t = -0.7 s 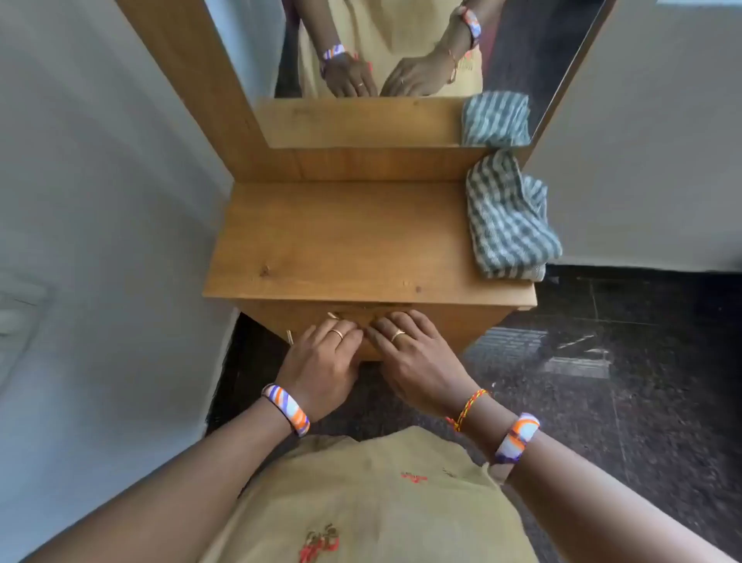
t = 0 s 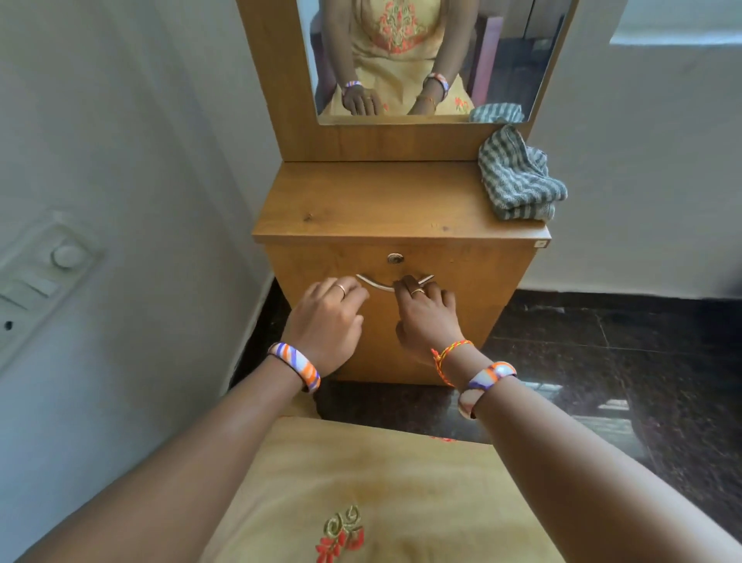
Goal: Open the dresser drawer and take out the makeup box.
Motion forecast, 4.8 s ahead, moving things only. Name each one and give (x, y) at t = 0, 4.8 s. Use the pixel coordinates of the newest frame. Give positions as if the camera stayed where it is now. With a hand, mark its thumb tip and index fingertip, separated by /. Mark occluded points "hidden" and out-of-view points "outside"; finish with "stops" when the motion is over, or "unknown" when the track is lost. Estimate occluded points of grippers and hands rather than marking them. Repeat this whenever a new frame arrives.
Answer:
wooden dresser drawer: (397, 269) (402, 372)
left hand: (350, 333)/(359, 308) (370, 302)/(379, 293)
right hand: (404, 318)/(398, 276) (471, 331)/(478, 318)

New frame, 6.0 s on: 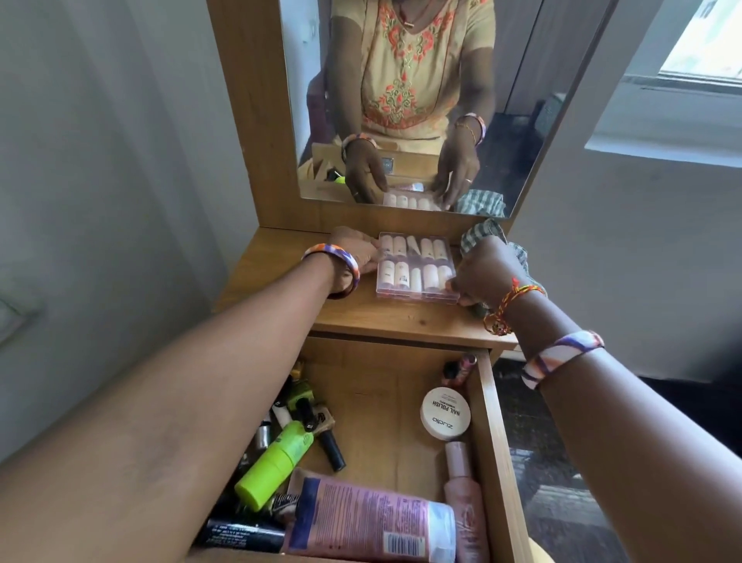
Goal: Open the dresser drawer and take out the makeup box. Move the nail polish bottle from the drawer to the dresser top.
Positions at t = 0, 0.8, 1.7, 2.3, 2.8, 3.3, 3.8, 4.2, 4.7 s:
yellow-orange nail polish with black cap: (297, 371) hidden (289, 299) (292, 241) (275, 224) (285, 223) (285, 231) (292, 225) (293, 221)
green nail polish with black cap: (301, 400) (301, 400) (314, 321) (337, 252) (328, 231) (322, 232) (323, 236) (319, 228) (319, 225)
left hand: (380, 259)/(384, 252) (286, 383)/(277, 382) (272, 252)/(267, 285) (235, 232)/(248, 240) (293, 218)/(260, 203) (300, 220)/(272, 191) (286, 234)/(264, 217) (280, 230)/(271, 223) (281, 226)/(274, 220)
right hand: (447, 280)/(454, 275) (302, 434)/(307, 412) (319, 273)/(328, 305) (323, 230)/(329, 230) (310, 237)/(308, 204) (308, 239)/(313, 208) (316, 247)/(318, 216) (325, 237)/(326, 223) (326, 233)/(326, 224)

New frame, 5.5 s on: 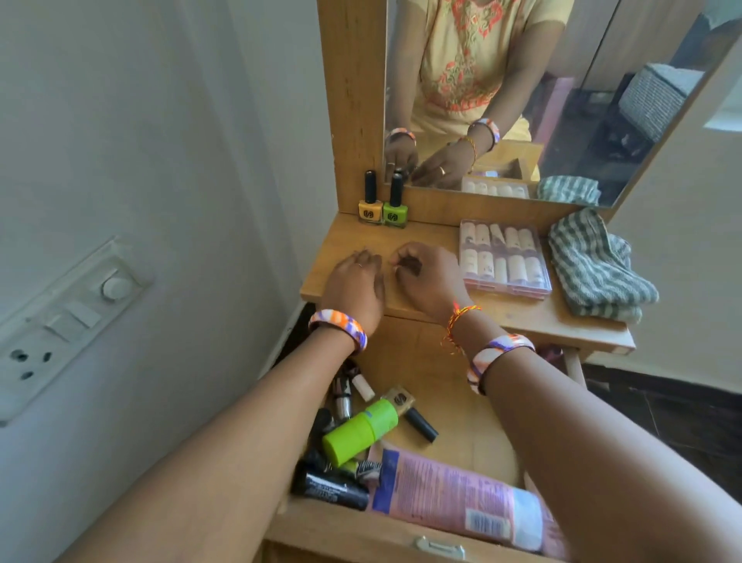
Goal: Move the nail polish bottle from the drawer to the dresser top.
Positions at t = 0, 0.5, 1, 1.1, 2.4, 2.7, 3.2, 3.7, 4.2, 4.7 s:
nail polish with silver cap: (343, 397) (343, 397) hidden hidden (364, 235) (369, 219) (370, 211) stops
dark nail polish with white cap: (359, 382) (359, 382) hidden hidden (402, 240) (393, 225) (390, 212) stops
left hand: (376, 265)/(376, 249) (346, 360)/(350, 357) (341, 384)/(352, 373) (340, 381)/(352, 371) (368, 247)/(360, 232) (374, 227)/(364, 218) (374, 219)/(359, 211) (365, 223)/(356, 214) (371, 283)/(376, 275) (359, 418)/(360, 383)
right hand: (402, 265)/(388, 262) (381, 376)/(379, 362) (369, 389)/(378, 387) (372, 387)/(380, 380) (403, 263)/(400, 232) (398, 237)/(397, 212) (393, 228)/(401, 213) (396, 234)/(400, 226) (416, 290)/(402, 287) (420, 398)/(388, 393)

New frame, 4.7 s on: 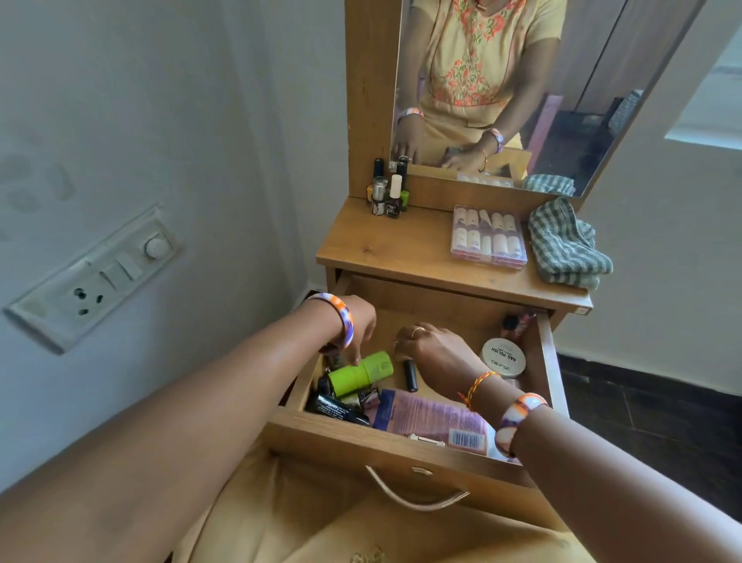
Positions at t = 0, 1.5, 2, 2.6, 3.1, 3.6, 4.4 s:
lime green bottle: (361, 374) (399, 238) (381, 206) (384, 200) stops
brown nail polish with black cap: hidden (350, 218) (356, 204) (362, 202) stops
small black bottle with white label: (325, 387) (325, 387) (325, 387) (325, 387) (325, 387) (325, 387) (358, 327)
patterned nail polish with gold cap: (361, 398) (361, 398) (361, 398) (361, 398) (361, 398) (361, 398) (395, 344)
left hand: (362, 360)/(364, 336) (360, 201)/(355, 195) (354, 210)/(354, 187) (355, 213)/(356, 201) (351, 244)/(359, 233) (362, 378)/(361, 355) (353, 290)/(354, 298)
right hand: (414, 348)/(387, 345) (390, 266)/(404, 238) (376, 226)/(388, 207) (376, 225)/(393, 211) (387, 262)/(383, 250) (390, 361)/(366, 341) (410, 345)/(388, 329)

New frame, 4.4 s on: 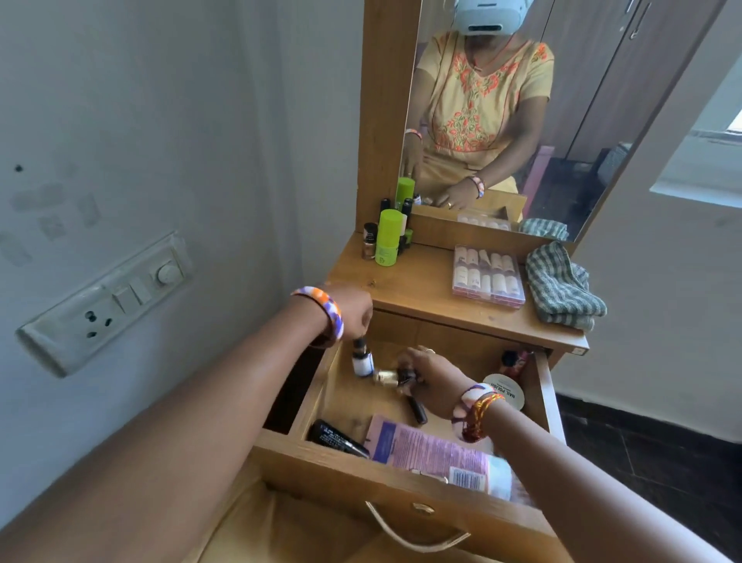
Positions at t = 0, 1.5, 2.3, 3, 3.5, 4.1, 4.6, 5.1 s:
small black bottle with white label: (362, 359) (366, 256) stops
patterned nail polish with gold cap: (397, 377) (380, 256) stops
black cosmetic stick tube: (339, 440) (339, 440) (330, 436) (373, 295) (349, 249) stops
beige nail polish with long black cap: (414, 405) (414, 405) (414, 405) (414, 405) (409, 391) (392, 365) (391, 269) (376, 256)
left hand: (359, 322)/(359, 330) (368, 227)/(359, 231) (350, 376)/(346, 369) (373, 316)/(370, 295) (361, 266)/(345, 252) (363, 270)/(342, 251) (352, 263)/(339, 247) (350, 266)/(340, 251)
right hand: (412, 379)/(390, 362) (376, 263)/(385, 261) (349, 446)/(341, 433) (376, 278)/(382, 284) (401, 374)/(404, 361) (381, 359)/(385, 353) (400, 274)/(390, 278) (375, 266)/(378, 262)

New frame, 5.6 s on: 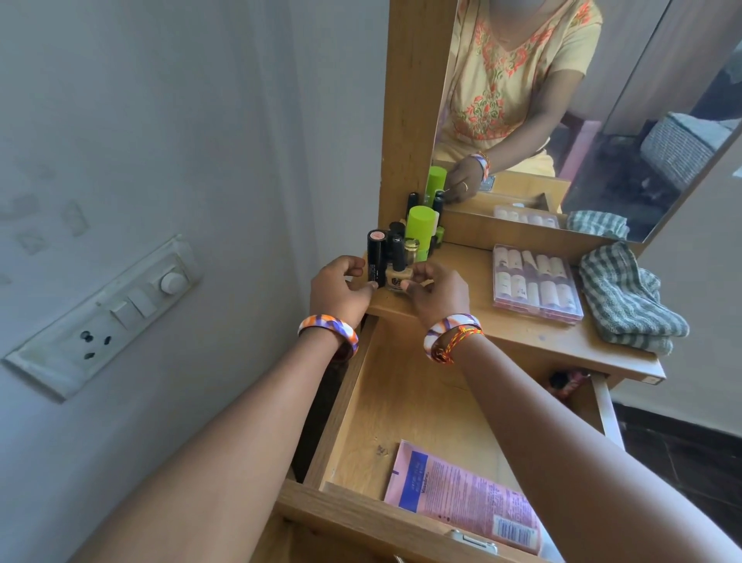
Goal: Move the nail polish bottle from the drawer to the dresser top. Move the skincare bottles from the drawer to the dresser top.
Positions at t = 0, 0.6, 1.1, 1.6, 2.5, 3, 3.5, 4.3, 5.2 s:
small peach nail polish with black cap: (558, 382) (558, 382) hidden hidden (524, 354) (379, 277) (372, 282) (371, 283) (366, 275)
pink and orange lip balm: (573, 382) (573, 382) hidden hidden (546, 362) (421, 292) (395, 281) (395, 276) (386, 273)
left hand: (371, 278)/(361, 260) (381, 285)/(383, 275) (538, 415)/(535, 394) (538, 390)/(547, 376) (533, 360)/(547, 351) (381, 255)/(381, 238) (371, 264)/(364, 248) (372, 269)/(364, 248) (521, 415)/(506, 404)
right hand: (408, 277)/(410, 265) (420, 314)/(424, 309) (582, 411)/(566, 403) (566, 455)/(579, 443) (555, 363)/(552, 342) (436, 279)/(428, 264) (398, 265)/(396, 257) (400, 277)/(400, 243) (573, 418)/(553, 397)

